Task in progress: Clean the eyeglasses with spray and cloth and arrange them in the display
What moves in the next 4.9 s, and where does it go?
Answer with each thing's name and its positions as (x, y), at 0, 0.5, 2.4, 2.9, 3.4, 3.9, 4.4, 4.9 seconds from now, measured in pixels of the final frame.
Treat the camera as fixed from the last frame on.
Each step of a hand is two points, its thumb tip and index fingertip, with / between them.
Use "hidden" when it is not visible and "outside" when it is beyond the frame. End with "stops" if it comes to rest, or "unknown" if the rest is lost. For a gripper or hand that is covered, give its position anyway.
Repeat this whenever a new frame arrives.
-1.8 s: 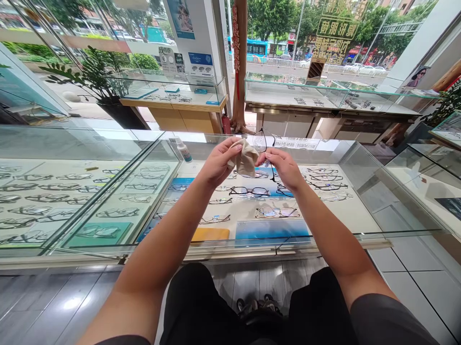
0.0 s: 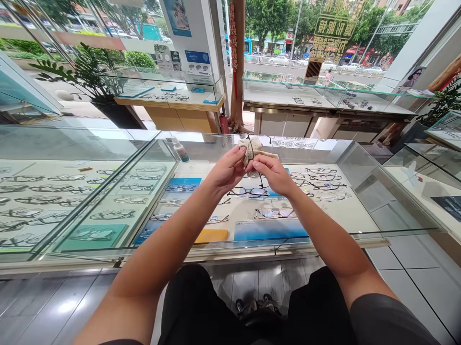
beige cleaning cloth: (251, 151) (246, 154) (240, 165) (240, 161) (240, 159) (241, 160) (246, 166) (246, 162)
left hand: (249, 146)/(252, 152) (253, 150)/(256, 153) (245, 147)/(234, 141) (245, 146)/(234, 143) (245, 148)/(238, 133) (254, 150)/(250, 155) (250, 151)/(250, 149) (252, 158)/(252, 150)

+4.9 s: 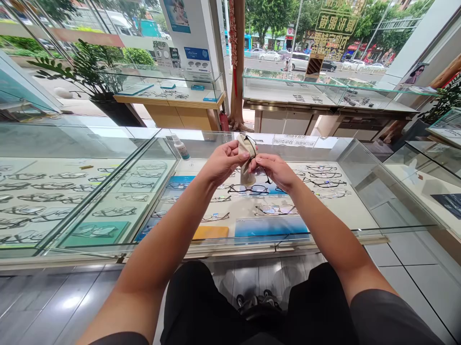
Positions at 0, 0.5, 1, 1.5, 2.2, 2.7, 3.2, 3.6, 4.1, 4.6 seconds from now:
beige cleaning cloth: (246, 159) (245, 166) (246, 165) (243, 167) (252, 165) (258, 162) (255, 159) (260, 158) (262, 168) (262, 170)
thin black-framed eyeglasses: (256, 157) (253, 159) (257, 157) (253, 160) (270, 148) (273, 147) (274, 145) (277, 144) (272, 146) (271, 144)
left hand: (252, 155)/(253, 147) (255, 154)/(248, 150) (246, 143)/(249, 149) (250, 145)/(248, 148) (247, 141)/(254, 143) (251, 143)/(255, 146) (254, 155)/(252, 154) (258, 153)/(258, 145) (266, 159)/(257, 157) (267, 159)/(268, 165)
right hand: (254, 159)/(252, 169) (251, 162)/(250, 172) (254, 157)/(253, 169) (250, 161)/(251, 173) (266, 144)/(262, 153) (267, 143)/(262, 151) (267, 143)/(263, 152) (273, 139)/(267, 148) (266, 143)/(262, 153) (266, 145)/(260, 155)

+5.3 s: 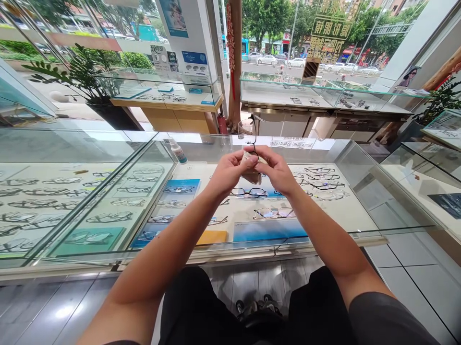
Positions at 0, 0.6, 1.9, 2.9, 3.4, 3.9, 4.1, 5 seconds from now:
beige cleaning cloth: (250, 168) (245, 161) (253, 163) (249, 167) (255, 163) (262, 164) (263, 169) (254, 163)
thin black-framed eyeglasses: (254, 145) (255, 145) (266, 147) (261, 153) (277, 143) (290, 142) (299, 135) (276, 138)
left hand: (260, 158)/(257, 162) (253, 151)/(251, 156) (264, 163)/(259, 163) (258, 158)/(256, 163) (244, 145)/(252, 155) (264, 161)/(263, 174) (265, 162)/(260, 178) (247, 147)/(254, 159)
right hand: (254, 164)/(244, 151) (262, 162)/(246, 148) (261, 151)/(259, 150) (257, 155)/(253, 155) (272, 143)/(271, 144) (266, 150)/(266, 158) (272, 145)/(272, 153) (262, 152)/(262, 160)

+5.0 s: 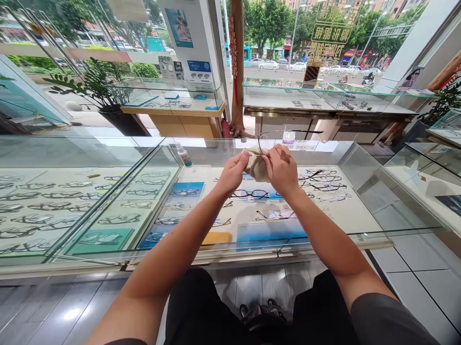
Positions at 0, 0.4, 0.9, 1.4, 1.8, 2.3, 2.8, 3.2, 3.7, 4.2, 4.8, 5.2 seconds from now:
beige cleaning cloth: (256, 165) (248, 157) (207, 156) (234, 161) (262, 177) (265, 185) (233, 182) (201, 188) stops
thin black-framed eyeglasses: (277, 141) (277, 133) (278, 146) (281, 142) (282, 140) (281, 140) (282, 141) (273, 150) (266, 161) (243, 140) (249, 144) (252, 146)
left hand: (249, 150)/(256, 161) (235, 141)/(246, 145) (194, 126)/(201, 148) (229, 146)/(229, 146) (258, 171)/(260, 169) (262, 186)/(262, 190) (232, 185)/(229, 187) (232, 148)/(230, 135) (264, 170)/(253, 145) (240, 145)/(218, 128) (247, 149)/(224, 138) (250, 152)/(228, 140)
right hand: (263, 155)/(264, 162) (266, 151)/(267, 159) (276, 144)/(274, 153) (283, 138)/(281, 150) (284, 136)/(281, 149) (285, 136)/(281, 149) (284, 138)/(283, 149) (273, 150)/(275, 157) (267, 162)/(270, 169) (290, 134)/(288, 150) (258, 156)/(273, 139) (262, 153)/(275, 141)

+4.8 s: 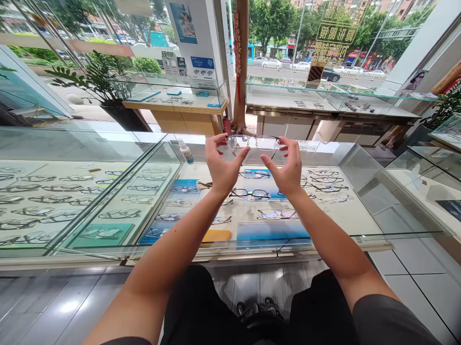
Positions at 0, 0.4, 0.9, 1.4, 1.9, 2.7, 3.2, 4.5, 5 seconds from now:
left hand: (250, 148)/(227, 135) (254, 151)/(232, 138) (254, 152)/(233, 139) (254, 152)/(234, 139) (255, 152)/(237, 141) (253, 153)/(235, 140) (251, 152)/(235, 139) (251, 152)/(231, 135) (253, 153)/(236, 135)
right hand: (262, 155)/(277, 138) (266, 152)/(279, 140) (266, 152)/(278, 141) (268, 152)/(280, 139) (269, 151)/(282, 136) (268, 151)/(280, 138) (268, 151)/(280, 139) (273, 151)/(280, 137) (284, 143)/(276, 141)

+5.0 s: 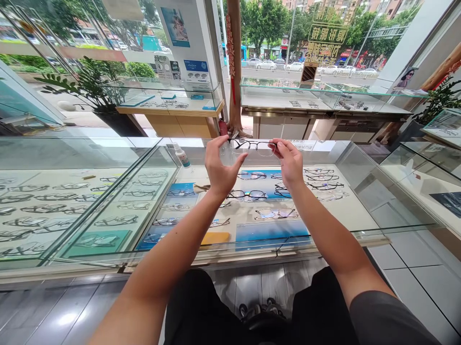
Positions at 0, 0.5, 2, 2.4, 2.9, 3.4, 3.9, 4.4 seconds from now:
thin black-framed eyeglasses: (252, 146) (250, 147) (264, 164) (261, 165) (263, 161) (264, 158) stops
left hand: (248, 154)/(230, 137) (245, 152)/(229, 134) (259, 172)/(254, 149) (258, 171)/(253, 146) (225, 152)/(239, 142) (224, 152)/(238, 145) (229, 153)/(240, 148) (255, 171)/(247, 153)
right hand: (278, 143)/(271, 141) (275, 143)/(268, 142) (264, 168)/(268, 171) (261, 167)/(260, 169) (263, 159)/(265, 158) (264, 157)/(268, 156) stops

